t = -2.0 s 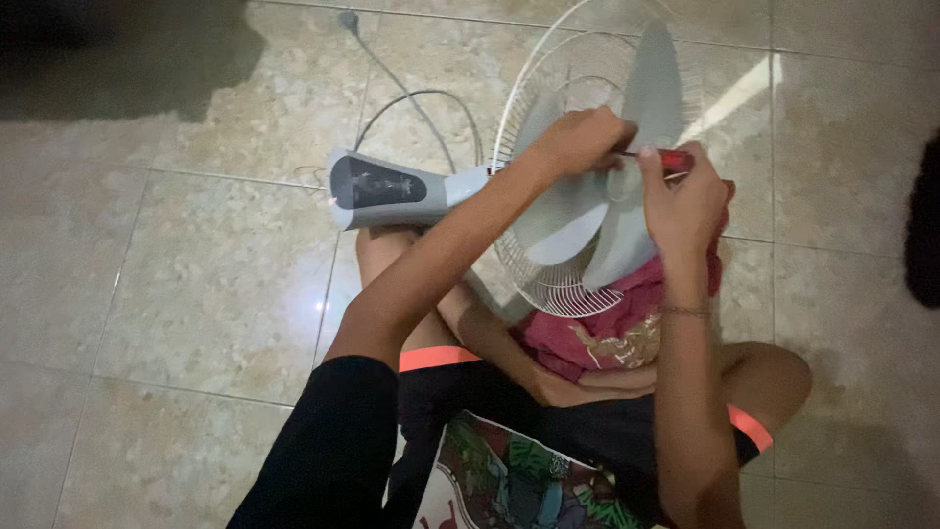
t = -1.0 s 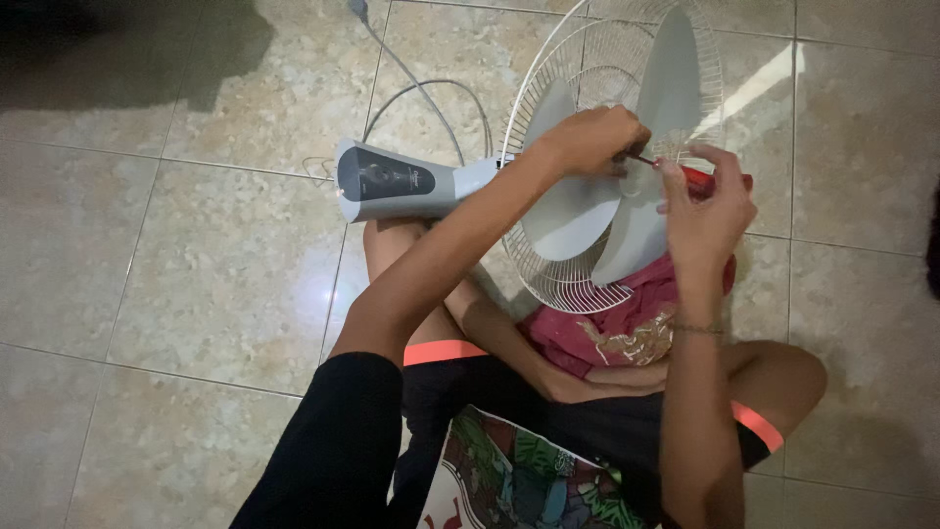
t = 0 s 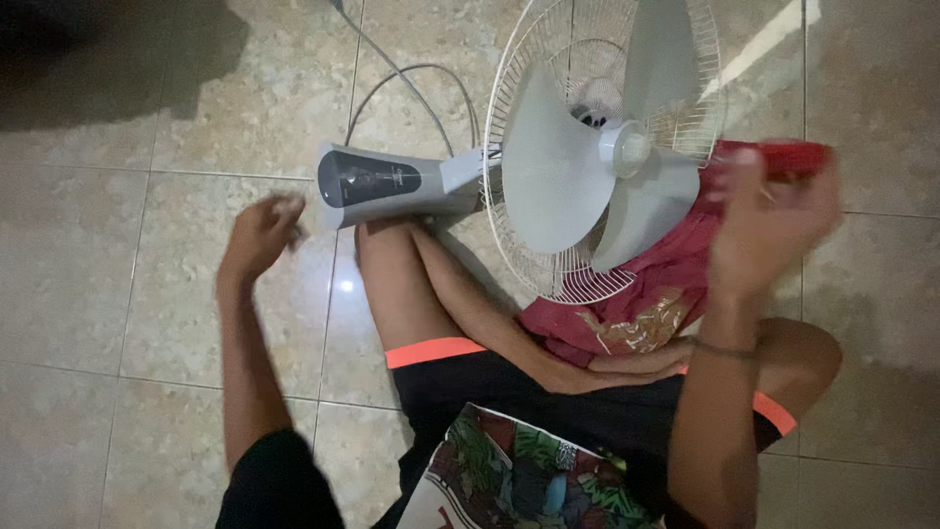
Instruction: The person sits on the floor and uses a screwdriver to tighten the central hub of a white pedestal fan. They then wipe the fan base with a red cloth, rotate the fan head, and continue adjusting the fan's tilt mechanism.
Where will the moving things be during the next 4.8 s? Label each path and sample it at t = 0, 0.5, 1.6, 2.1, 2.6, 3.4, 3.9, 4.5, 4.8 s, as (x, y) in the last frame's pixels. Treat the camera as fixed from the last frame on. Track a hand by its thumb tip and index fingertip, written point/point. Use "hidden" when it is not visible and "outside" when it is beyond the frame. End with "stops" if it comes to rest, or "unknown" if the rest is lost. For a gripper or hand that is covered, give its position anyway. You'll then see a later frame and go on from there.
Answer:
white electric fan: (536, 159) (536, 159) (545, 152) (573, 122) (601, 128) (583, 136) (577, 139) (585, 143) (583, 146)
red-handled screwdriver: (764, 159) (774, 241) (764, 234) stops
red cloth with gold print: (646, 297) (646, 297) (646, 297) (646, 297) (646, 297) (646, 297) (710, 214) (692, 200) (689, 200)
left hand: (300, 205)/(300, 202) (389, 370)/(399, 362) (366, 151)/(359, 157) (520, 272)/(501, 244) (558, 185)/(536, 156) (566, 215)/(528, 184) (562, 212)/(541, 189) (563, 224)/(562, 191) (569, 226)/(548, 184)
right hand: (748, 159)/(766, 147) (797, 250)/(784, 245) (586, 279)/(567, 275) (709, 142)/(686, 140) (561, 321)/(552, 310) (667, 275)/(663, 280) (637, 246)/(645, 241) (567, 212)/(577, 210) (562, 197)/(574, 158)

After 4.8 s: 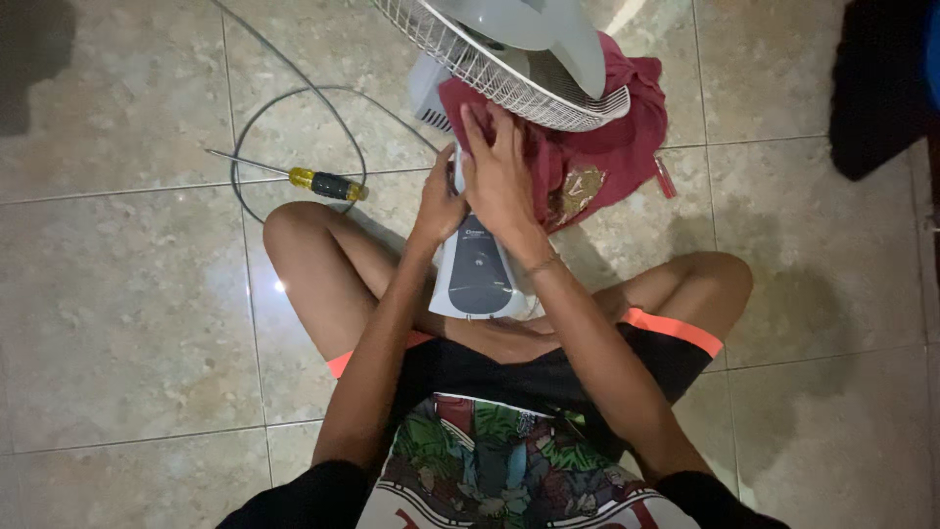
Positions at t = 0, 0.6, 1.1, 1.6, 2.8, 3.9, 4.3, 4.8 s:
white electric fan: (480, 96) (476, 94) (486, 93) (486, 90) (490, 90) (471, 98) (454, 90) (454, 90)
red cloth with gold print: (576, 154) (565, 150) (577, 153) (584, 152) (596, 152) (566, 152) (522, 152) (502, 150)
left hand: (480, 183)/(454, 139) (481, 181)/(456, 146) (493, 197)/(457, 145) (482, 189)/(452, 146) (485, 187)/(459, 143) (451, 141)/(454, 140) (454, 172)/(450, 151) (372, 127)/(368, 124)
right hand: (465, 154)/(471, 110) (453, 160)/(482, 110) (444, 169)/(486, 135) (480, 142)/(488, 127) (482, 159)/(492, 131) (512, 158)/(507, 132) (546, 172)/(539, 150) (474, 201)/(481, 164)

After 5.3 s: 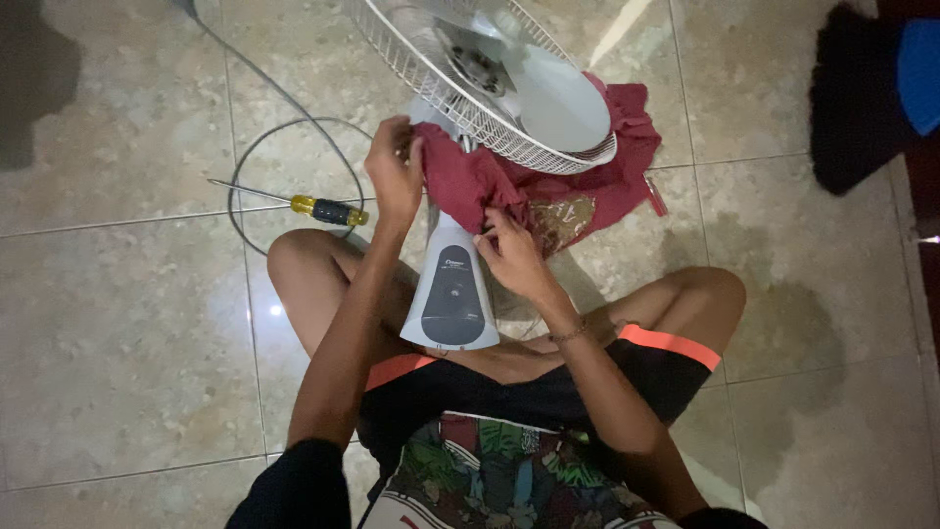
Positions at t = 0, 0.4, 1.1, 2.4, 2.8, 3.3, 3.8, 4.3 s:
red cloth with gold print: (536, 187) (539, 190) (541, 192) (504, 202) (509, 207) (512, 205) (521, 193) (548, 201)
left hand: (418, 138)/(407, 118) (454, 128)/(418, 83) (429, 185)/(396, 139) (324, 98)/(300, 87) (385, 124)/(377, 117) (416, 169)/(408, 164) (451, 153)/(448, 158) (428, 119)/(428, 108)
right hand: (477, 239)/(486, 212) (478, 236)/(490, 208) (474, 238)/(486, 212) (431, 315)/(437, 260) (411, 328)/(417, 284) (435, 320)/(439, 291) (505, 254)/(539, 232) (471, 194)/(492, 181)

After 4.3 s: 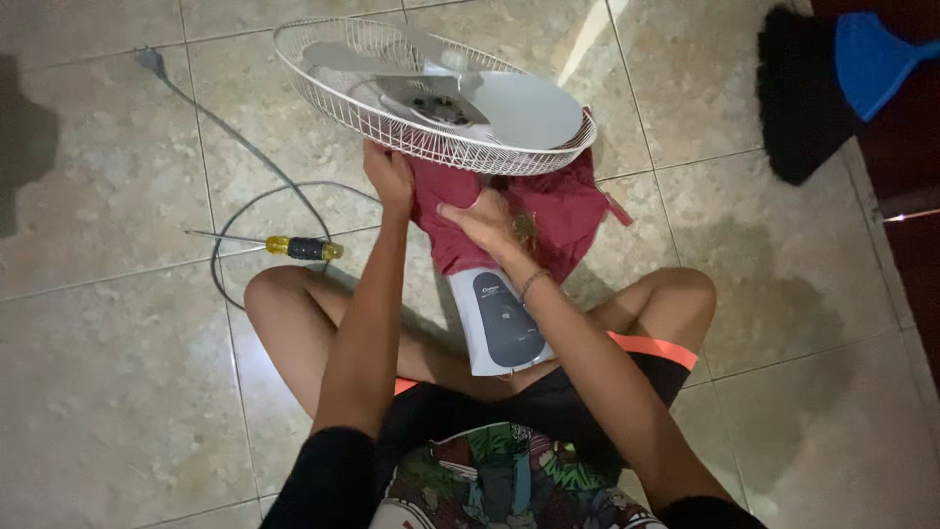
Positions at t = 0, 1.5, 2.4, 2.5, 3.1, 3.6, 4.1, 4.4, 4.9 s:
white electric fan: (455, 147) (471, 190) (461, 202) (459, 199) (466, 196) (462, 193) (445, 196) (452, 194) (454, 193)
red cloth with gold print: (514, 210) (586, 263) (554, 282) stops
left hand: (396, 145)/(396, 135) (431, 273)/(428, 263) (497, 270)/(448, 228) (496, 267)/(448, 225) (502, 264)/(456, 221) (502, 264)/(453, 224) (492, 267)/(443, 229) (496, 266)/(451, 227) (496, 266)/(453, 226)
right hand: (440, 210)/(460, 197) (621, 261)/(631, 238) (460, 71)/(490, 97) (468, 67)/(489, 93) (546, 50)/(533, 75) (376, 87)/(378, 94) (418, 24)/(425, 100) (642, 9)/(628, 135) (625, 71)/(619, 177)

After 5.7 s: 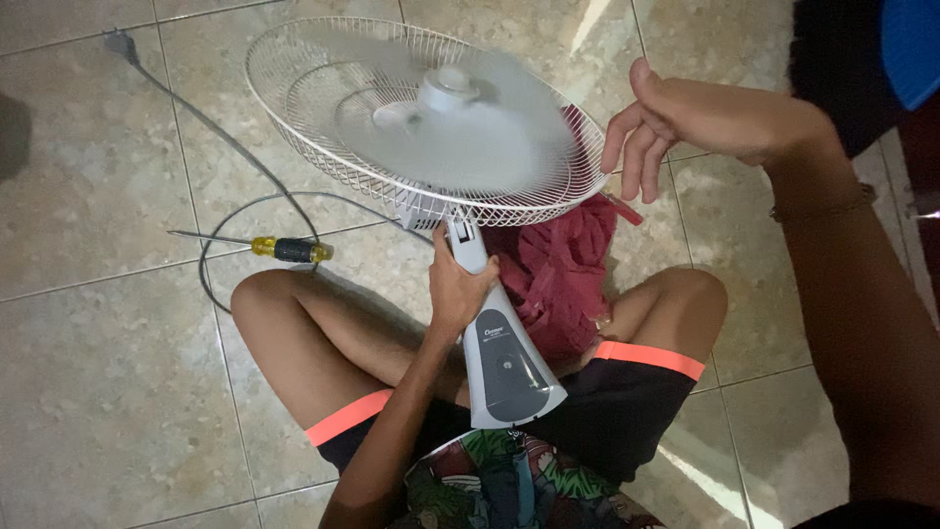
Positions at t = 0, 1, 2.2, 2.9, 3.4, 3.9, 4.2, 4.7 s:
white electric fan: (449, 184) (452, 184) (453, 180) (452, 184) (454, 179) (463, 156) (467, 172) (446, 210)
left hand: (496, 260)/(447, 219) (498, 262)/(449, 219) (500, 260)/(452, 221) (500, 261)/(452, 221) (404, 248)/(411, 231) (406, 225)/(430, 214) (364, 237)/(400, 203) (305, 311)/(321, 257)
right hand: (628, 65)/(614, 169) (620, 70)/(598, 171) (564, 112)/(551, 127) (563, 117)/(551, 114) (570, 229)/(546, 246) (452, 213)/(465, 204) (451, 243)/(455, 208) (448, 308)/(447, 264)

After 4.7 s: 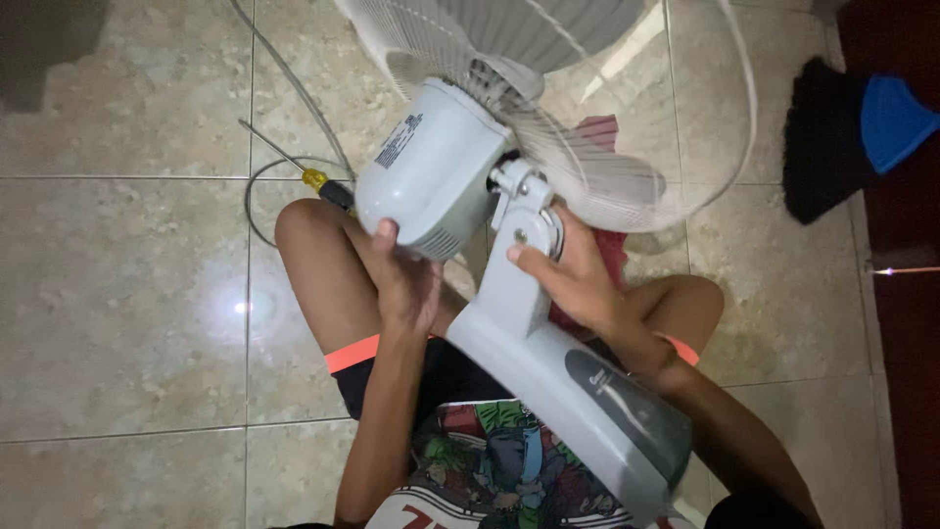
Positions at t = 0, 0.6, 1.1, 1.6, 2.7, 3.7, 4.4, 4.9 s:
white electric fan: (514, 176) (529, 181) (577, 173) (588, 178) (509, 198) (483, 231) (480, 210) (480, 227)
left hand: (388, 224)/(395, 191) (521, 336)/(380, 260) (616, 336)/(518, 282) (635, 328)/(582, 250) (527, 128)/(495, 58) (481, 143)/(462, 111) (475, 124)/(467, 104) (482, 189)/(475, 156)
right hand: (514, 251)/(517, 216) (584, 239)/(538, 212) (568, 243)/(527, 230) (584, 213)/(541, 210) (559, 198)/(504, 202) (528, 216)/(503, 214) (485, 233)/(434, 251) (500, 249)/(462, 269)

